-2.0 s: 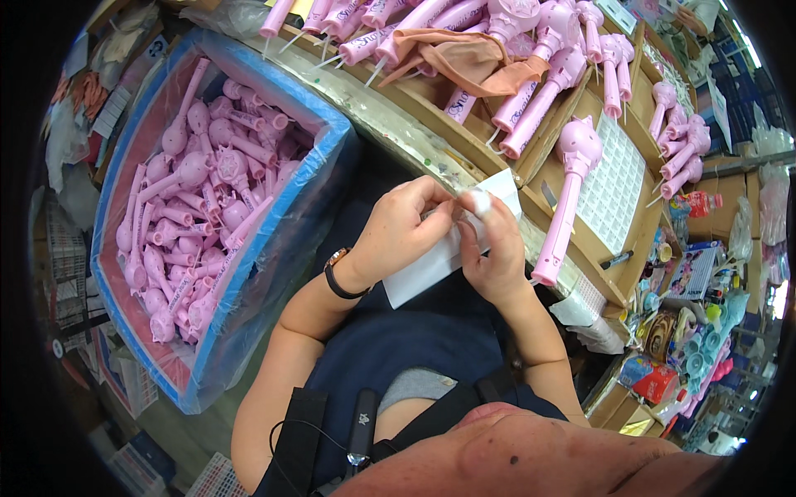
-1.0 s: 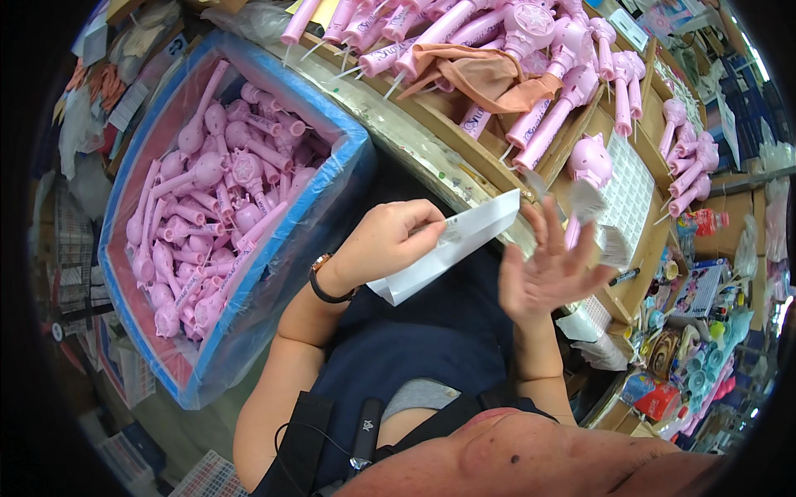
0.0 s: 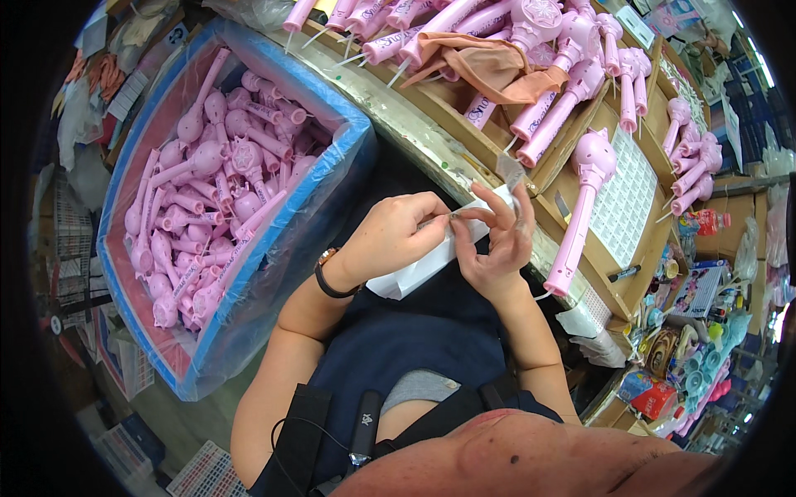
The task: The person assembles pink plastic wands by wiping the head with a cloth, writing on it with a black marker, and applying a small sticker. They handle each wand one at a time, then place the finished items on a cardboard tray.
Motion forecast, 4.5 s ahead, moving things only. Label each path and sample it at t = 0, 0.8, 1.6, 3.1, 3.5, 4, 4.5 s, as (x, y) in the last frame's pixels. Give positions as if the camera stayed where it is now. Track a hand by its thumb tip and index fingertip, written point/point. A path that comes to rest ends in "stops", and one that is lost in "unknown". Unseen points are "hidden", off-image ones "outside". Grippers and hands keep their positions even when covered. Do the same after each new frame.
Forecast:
white sticker backing sheet: (438, 255) (335, 201) (514, 242) (523, 229) stops
pink plastic wand: (585, 203) (585, 203) (606, 200) stops
small silver sticker: hidden hidden (616, 145) (607, 164) (604, 167) stops
small silver sticker: hidden hidden (630, 123) (615, 141) stops
small silver sticker: hidden hidden (657, 112) (640, 122) stops
small silver sticker: hidden hidden (668, 111) (651, 119) (646, 119) (642, 119) (639, 119)
left hand: (443, 219)/(443, 222) (309, 169)/(314, 166) (562, 210)/(565, 204) (571, 213)/(570, 204) stops
right hand: (456, 221)/(515, 226) (601, 274)/(684, 305) (625, 145)/(672, 123) (615, 162)/(655, 128) (610, 164)/(650, 127) (610, 163)/(647, 129) (608, 165)/(644, 130)

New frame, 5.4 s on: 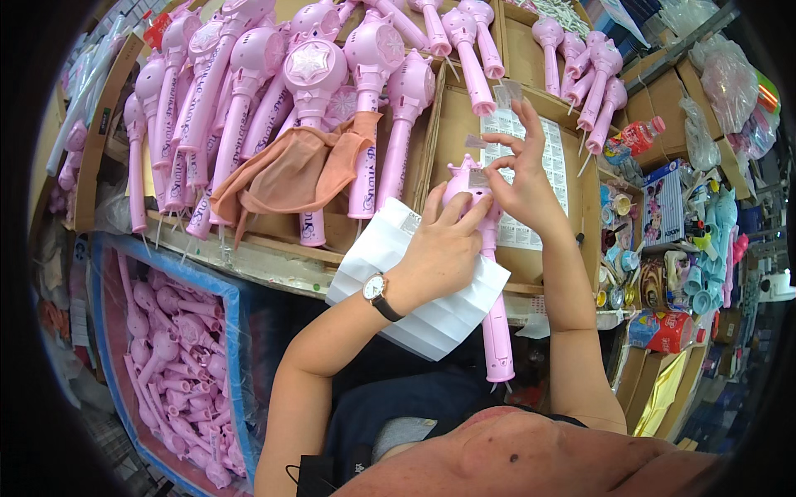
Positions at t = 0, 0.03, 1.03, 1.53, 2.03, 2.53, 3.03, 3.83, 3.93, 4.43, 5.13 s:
white sticker backing sheet: (420, 298) (421, 298) (422, 298) (419, 297) (416, 299) (411, 305) (395, 302) (269, 418) (262, 420) (383, 389) (408, 365)
pink plastic wand: (485, 246) (485, 246) (486, 246) (486, 246) (487, 245) (484, 246) (490, 252) (547, 30) (539, 37) (534, 55) (534, 55)
small silver sticker: (475, 142) (475, 142) (474, 146) (473, 147) hidden hidden hidden hidden hidden (406, 199) (458, 220)
small silver sticker: (500, 96) (500, 96) (497, 98) (497, 100) hidden hidden hidden hidden hidden (468, 125) (512, 172)
small silver sticker: (512, 89) (513, 89) (506, 89) (502, 91) hidden hidden hidden hidden hidden (497, 125) (529, 167)
left hand: (467, 249)/(464, 244) (467, 249)/(464, 244) (469, 249)/(465, 242) (468, 249)/(465, 242) (467, 247)/(465, 243) (462, 238)/(463, 236) (463, 230)/(464, 227) (264, 322)/(266, 309) (253, 331)/(253, 319) (404, 283)/(411, 254) (372, 278)/(375, 261)
right hand: (489, 168)/(518, 105) (489, 168)/(518, 104) (490, 168)/(520, 98) (487, 169)/(516, 101) (488, 157)/(550, 106) (482, 161)/(545, 119) (497, 305)/(566, 246) (551, 87)/(578, 44) (535, 68)/(557, 32) (458, 277)/(518, 126) (475, 248)/(533, 183)

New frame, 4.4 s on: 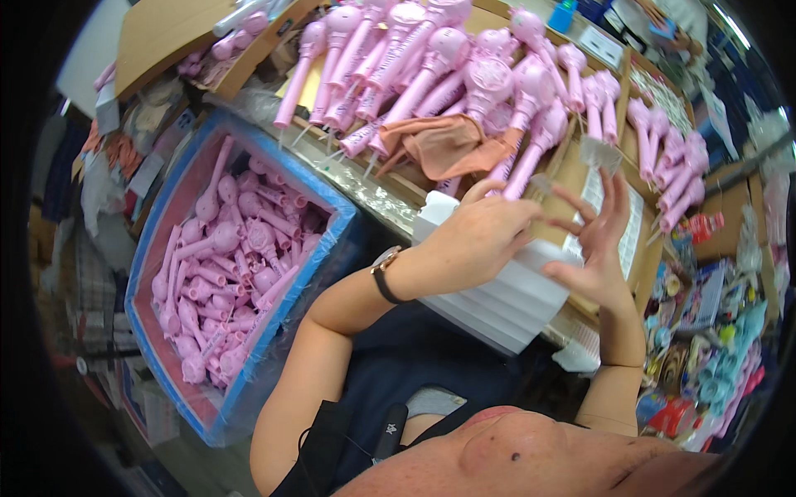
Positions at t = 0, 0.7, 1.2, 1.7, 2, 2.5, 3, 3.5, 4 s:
white sticker backing sheet: (495, 286) (501, 293) (497, 296) (502, 292) (501, 292) (498, 290) (255, 222) (229, 302) (229, 302)
orange cloth: (448, 147) (448, 147) (448, 147) (448, 147) (448, 147) (448, 147) (448, 147) (452, 144) (294, 221)
small silver sticker: hidden hidden hidden hidden hidden hidden hidden (547, 264) (574, 273)
small silver sticker: (541, 184) (558, 225) (540, 218) (523, 210) hidden hidden hidden (577, 236) (601, 255)
small silver sticker: (593, 152) (605, 203) hidden hidden hidden hidden hidden (619, 237) (630, 261)
small silver sticker: (609, 158) (618, 202) hidden hidden hidden hidden hidden (631, 247) (638, 268)
left hand: (516, 241)/(533, 218) (481, 242)/(486, 232) (503, 226)/(504, 228) (497, 218)/(500, 224) (495, 213)/(505, 221) (488, 215)/(501, 220) (202, 255)/(201, 246) (386, 178)/(397, 150) (268, 190)/(274, 183)
right hand: (554, 251)/(620, 164) (561, 253)/(617, 215) (513, 243)/(537, 214) (511, 237)/(523, 219) (513, 235)/(540, 217) (508, 250)/(525, 237) (612, 272)/(668, 281) (563, 273)/(632, 262) (581, 282)/(637, 278)

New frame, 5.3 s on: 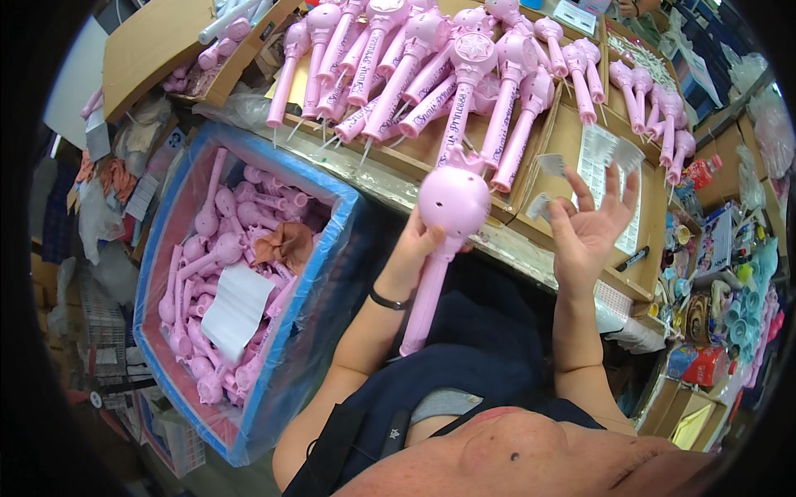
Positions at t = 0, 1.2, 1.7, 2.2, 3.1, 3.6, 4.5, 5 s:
pink plastic wand: (442, 242) (447, 251) (450, 249) (431, 213) (551, 108) (618, 65) stops
pink plastic wand: (461, 102) (461, 102) (461, 102) (461, 102) (461, 102) (461, 102) (434, 144) (467, 248)
small silver sticker: (539, 206) (452, 210) (466, 211) (382, 199) (505, 57) hidden hidden hidden
small silver sticker: (551, 164) (457, 163) hidden hidden hidden hidden (568, 162) (490, 196)
small silver sticker: (599, 144) (510, 122) hidden hidden hidden hidden (587, 103) (501, 122)
small silver sticker: (627, 155) (515, 114) hidden hidden hidden hidden (613, 91) (529, 95)
left hand: (439, 225)/(447, 193) (460, 233)/(424, 192) (450, 229)/(429, 196) (366, 205)/(388, 164) (419, 172)/(431, 155) (401, 228)/(403, 221) (410, 133)/(443, 112) (451, 216)/(478, 206)
right hand: (554, 208)/(629, 168) (471, 205)/(508, 142) (458, 200)/(557, 139) (479, 298)/(498, 242) (582, 201)/(632, 152) (618, 93)/(633, 63) (584, 153)/(624, 100) (502, 188)/(547, 102)

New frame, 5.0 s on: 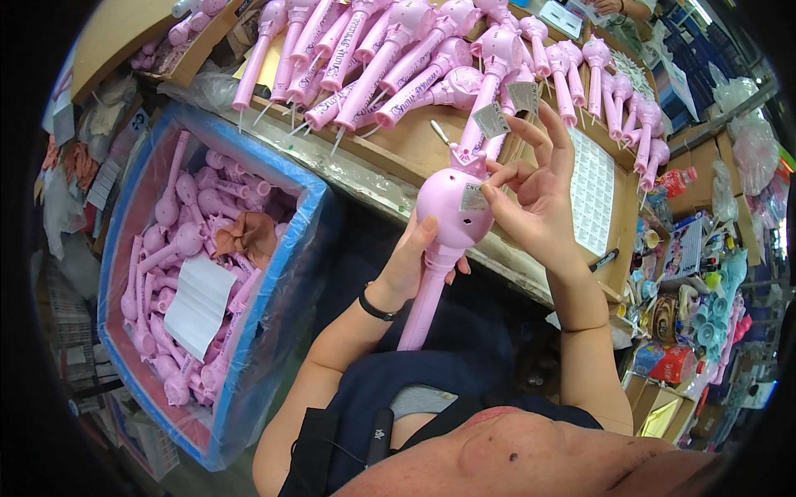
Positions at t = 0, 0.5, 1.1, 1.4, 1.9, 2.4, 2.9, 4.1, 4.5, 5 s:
pink plastic wand: (443, 248) (440, 247) (441, 247) (443, 247) (434, 239) (424, 206) (624, 86) (621, 81) stops
pink plastic wand: (489, 89) (489, 89) (489, 89) (489, 89) (489, 89) (489, 89) (489, 89) (441, 192) (446, 240) (445, 240)
small silver sticker: (473, 198) (466, 200) (464, 201) (476, 201) (450, 215) (383, 177) hidden hidden hidden hidden
small silver sticker: (490, 121) (485, 121) (504, 119) (499, 113) (483, 129) hidden hidden (537, 182) (474, 190) (470, 195)
small silver sticker: (524, 96) (513, 100) (516, 115) (520, 105) (521, 127) hidden hidden (588, 146) (519, 131) (514, 130)
left hand: (427, 215)/(452, 203) (424, 213)/(447, 199) (421, 214)/(449, 199) (436, 222)/(443, 188) (444, 220)/(429, 175) (372, 162)/(415, 146) (429, 244)/(437, 239) (429, 166)/(454, 161) (470, 231)/(432, 188) (471, 232)/(432, 189)
right hand: (486, 190)/(540, 104) (479, 194)/(531, 107) (473, 198)/(545, 122) (442, 204)/(532, 117) (456, 202)/(518, 138) (432, 307)/(494, 247) (607, 98)/(645, 96) (547, 190)/(593, 158) (486, 187)/(529, 139) (480, 190)/(526, 138)

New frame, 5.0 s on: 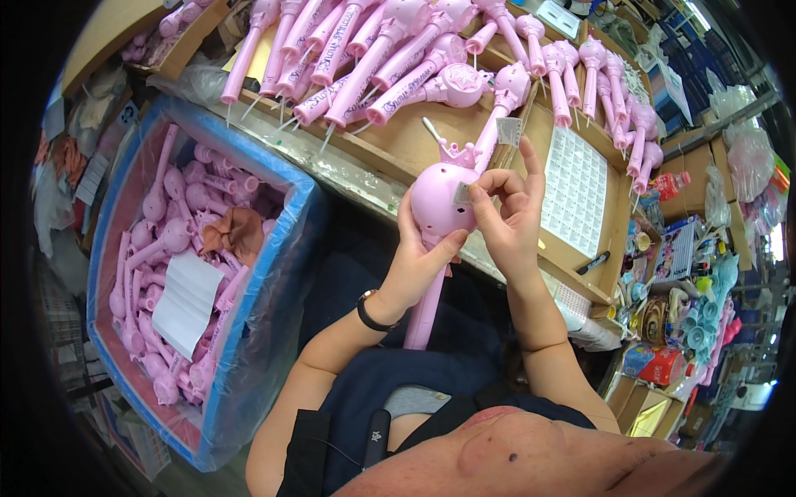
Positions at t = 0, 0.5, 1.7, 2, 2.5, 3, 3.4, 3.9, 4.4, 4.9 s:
pink plastic wand: (435, 242) (438, 243) (559, 70) (563, 53) (556, 45) stops
pink plastic wand: (500, 113) (500, 113) (500, 113) (500, 113) (500, 118) (469, 130) (395, 205) (406, 249) (408, 249) hidden
small silver sticker: (509, 130) (510, 137) hidden hidden hidden (507, 203) (466, 248) (445, 200) (439, 203) (435, 204)
left hand: (462, 233)/(423, 188) (462, 240)/(421, 192) (418, 195)/(435, 193) (395, 244)/(406, 243) (496, 157)/(487, 130) (479, 201)/(467, 154) (348, 189)/(400, 137) (432, 238)/(382, 178) (431, 235)/(383, 176) unknown
right hand: (472, 191)/(521, 138) (470, 198)/(524, 146) (544, 134)/(573, 115) (554, 47)/(591, 60) (525, 157)/(563, 119) (445, 263)/(506, 217) (442, 300)/(483, 238) (460, 192)/(459, 190) (450, 197)/(457, 198) (447, 199)/(454, 197)

